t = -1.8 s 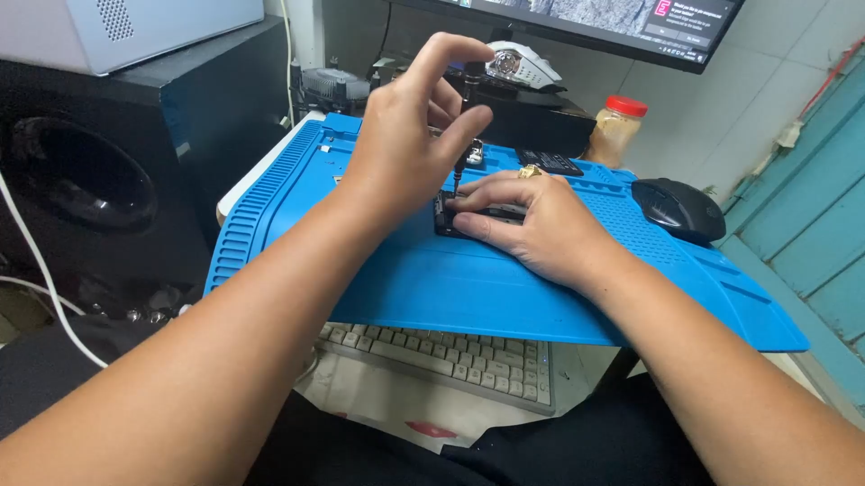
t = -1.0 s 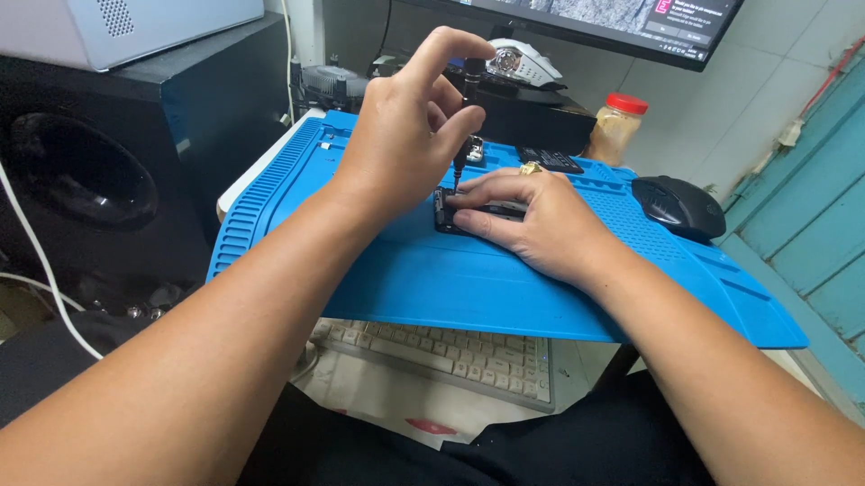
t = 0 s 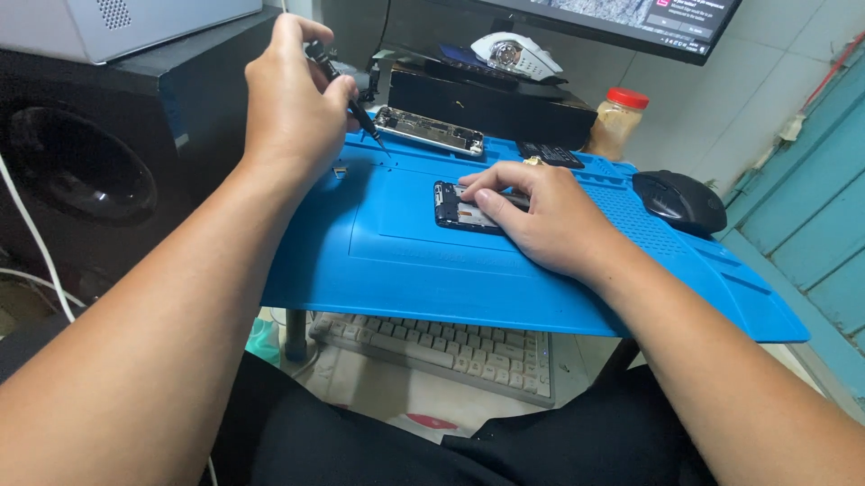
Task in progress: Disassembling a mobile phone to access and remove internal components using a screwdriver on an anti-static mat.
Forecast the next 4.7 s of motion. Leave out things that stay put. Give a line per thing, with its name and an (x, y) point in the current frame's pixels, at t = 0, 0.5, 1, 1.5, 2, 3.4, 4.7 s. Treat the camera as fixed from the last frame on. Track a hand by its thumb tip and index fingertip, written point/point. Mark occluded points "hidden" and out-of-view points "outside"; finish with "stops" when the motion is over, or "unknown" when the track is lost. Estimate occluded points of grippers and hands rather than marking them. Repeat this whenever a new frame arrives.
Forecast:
black precision screwdriver: (350, 101) (367, 94) (445, 124) (446, 127) (436, 92) (447, 116) (463, 116)
left hand: (351, 78)/(331, 35) (365, 74)/(343, 33) (445, 102)/(426, 66) (445, 103)/(429, 66) (441, 69)/(417, 7) (458, 97)/(449, 44) (455, 97)/(488, 42)
right hand: (477, 193)/(462, 201) (486, 186)/(477, 176) (478, 194)/(480, 188) (481, 192)/(481, 193) (471, 202)/(474, 189) (466, 204)/(455, 194) (466, 204)/(453, 193)

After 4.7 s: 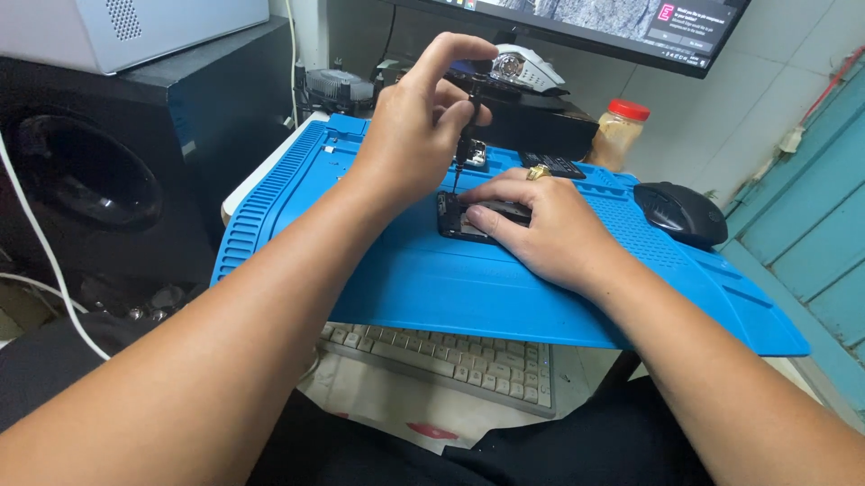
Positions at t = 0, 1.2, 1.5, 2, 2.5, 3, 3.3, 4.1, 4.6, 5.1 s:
left hand: (460, 109)/(493, 56) (471, 112)/(484, 64) (471, 102)/(487, 60) (469, 101)/(488, 61) (470, 105)/(487, 63) (483, 107)/(489, 63) (485, 111)/(496, 66) (455, 114)/(493, 58) (482, 107)/(497, 63) (482, 126)/(497, 67)

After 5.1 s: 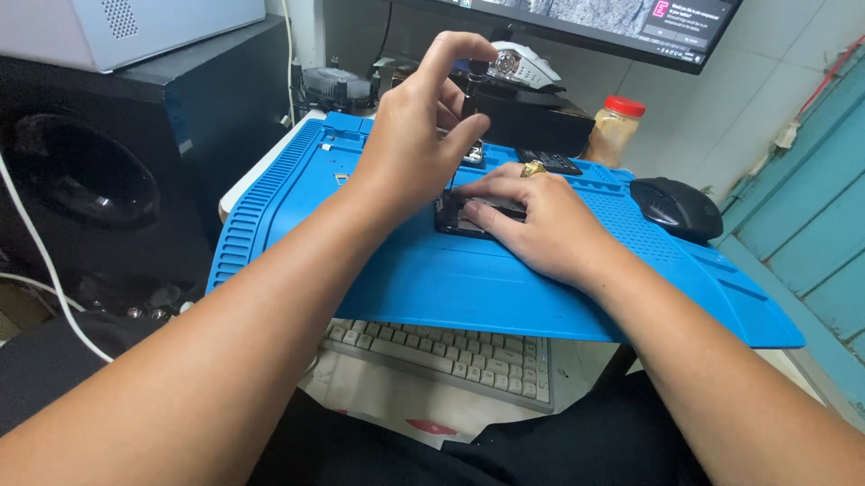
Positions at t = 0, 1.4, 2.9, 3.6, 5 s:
black precision screwdriver: (464, 127) (452, 123) (422, 95) (455, 125) (454, 123)
left hand: (478, 123)/(492, 63) (459, 106)/(467, 54) (424, 83)/(404, 23) (455, 115)/(480, 54) (447, 94)/(478, 50)
right hand: (467, 209)/(450, 194) (467, 207)/(453, 194) (461, 226)/(498, 190) (460, 221)/(493, 200) (450, 227)/(442, 195)

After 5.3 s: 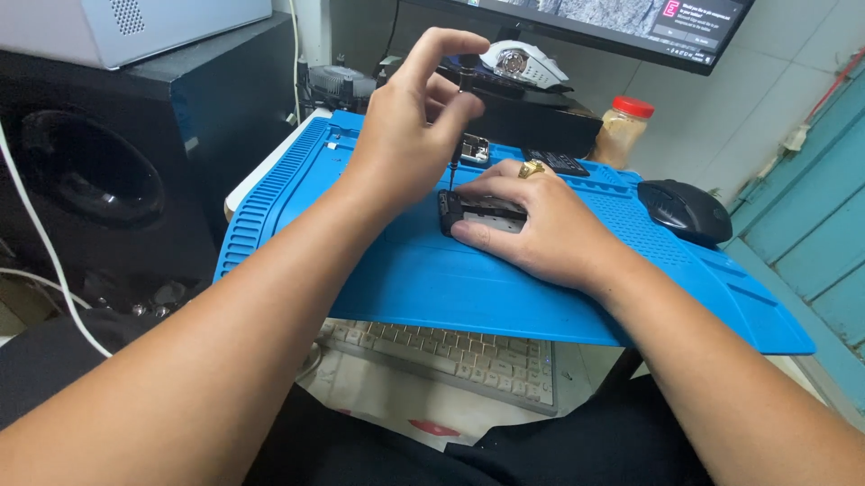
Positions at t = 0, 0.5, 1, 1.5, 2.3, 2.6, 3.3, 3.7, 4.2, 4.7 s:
black precision screwdriver: (459, 124) (462, 124) (464, 125) (462, 123) (413, 88) (355, 92) (417, 108) (451, 129) stops
left hand: (469, 100)/(487, 50) (453, 106)/(490, 53) (475, 110)/(493, 60) (471, 102)/(489, 55) (422, 68)/(416, 14) (354, 62)/(340, 19) (413, 79)/(393, 42) (443, 101)/(426, 66) (450, 103)/(435, 65) (461, 90)/(460, 50)
right hand: (456, 229)/(448, 197) (455, 229)/(450, 196) (456, 229)/(449, 196) (455, 228)/(448, 197) (455, 225)/(451, 196) (485, 196)/(464, 188) (483, 200)/(476, 185) (479, 201)/(484, 201) (483, 199)/(491, 205) (478, 208)/(461, 207)

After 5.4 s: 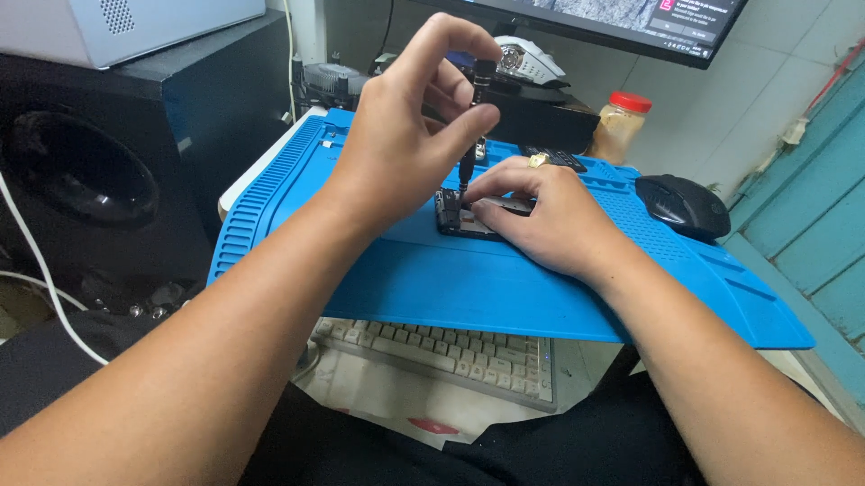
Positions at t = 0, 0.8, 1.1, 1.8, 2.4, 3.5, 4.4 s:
black precision screwdriver: (473, 132) (476, 133) (477, 133) (477, 133) (473, 130) (366, 101) (437, 125)
left hand: (487, 115)/(495, 64) (474, 104)/(505, 59) (477, 109)/(512, 59) (499, 98)/(512, 60) (482, 101)/(507, 57) (377, 88)/(358, 30) (439, 107)/(418, 52)

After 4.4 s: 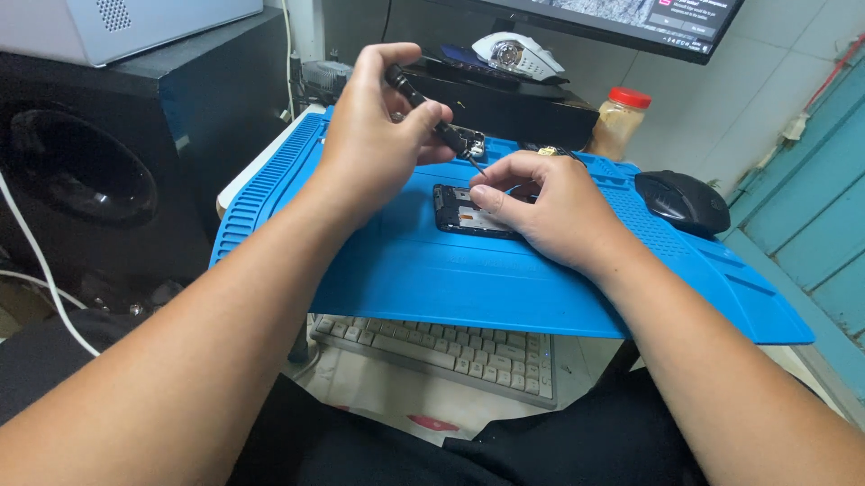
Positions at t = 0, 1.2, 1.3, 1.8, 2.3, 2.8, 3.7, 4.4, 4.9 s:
left hand: (439, 104)/(417, 49) (438, 106)/(422, 49) (440, 106)/(421, 48) (433, 91)/(413, 21) (437, 81)/(439, 31) (450, 92)/(458, 47) (481, 90)/(487, 53) (475, 91)/(488, 56) (457, 83)/(485, 51)
right hand: (475, 195)/(469, 193) (476, 188)/(480, 197) (478, 188)/(479, 196) (472, 196)/(471, 189) (454, 228)/(445, 194) stops

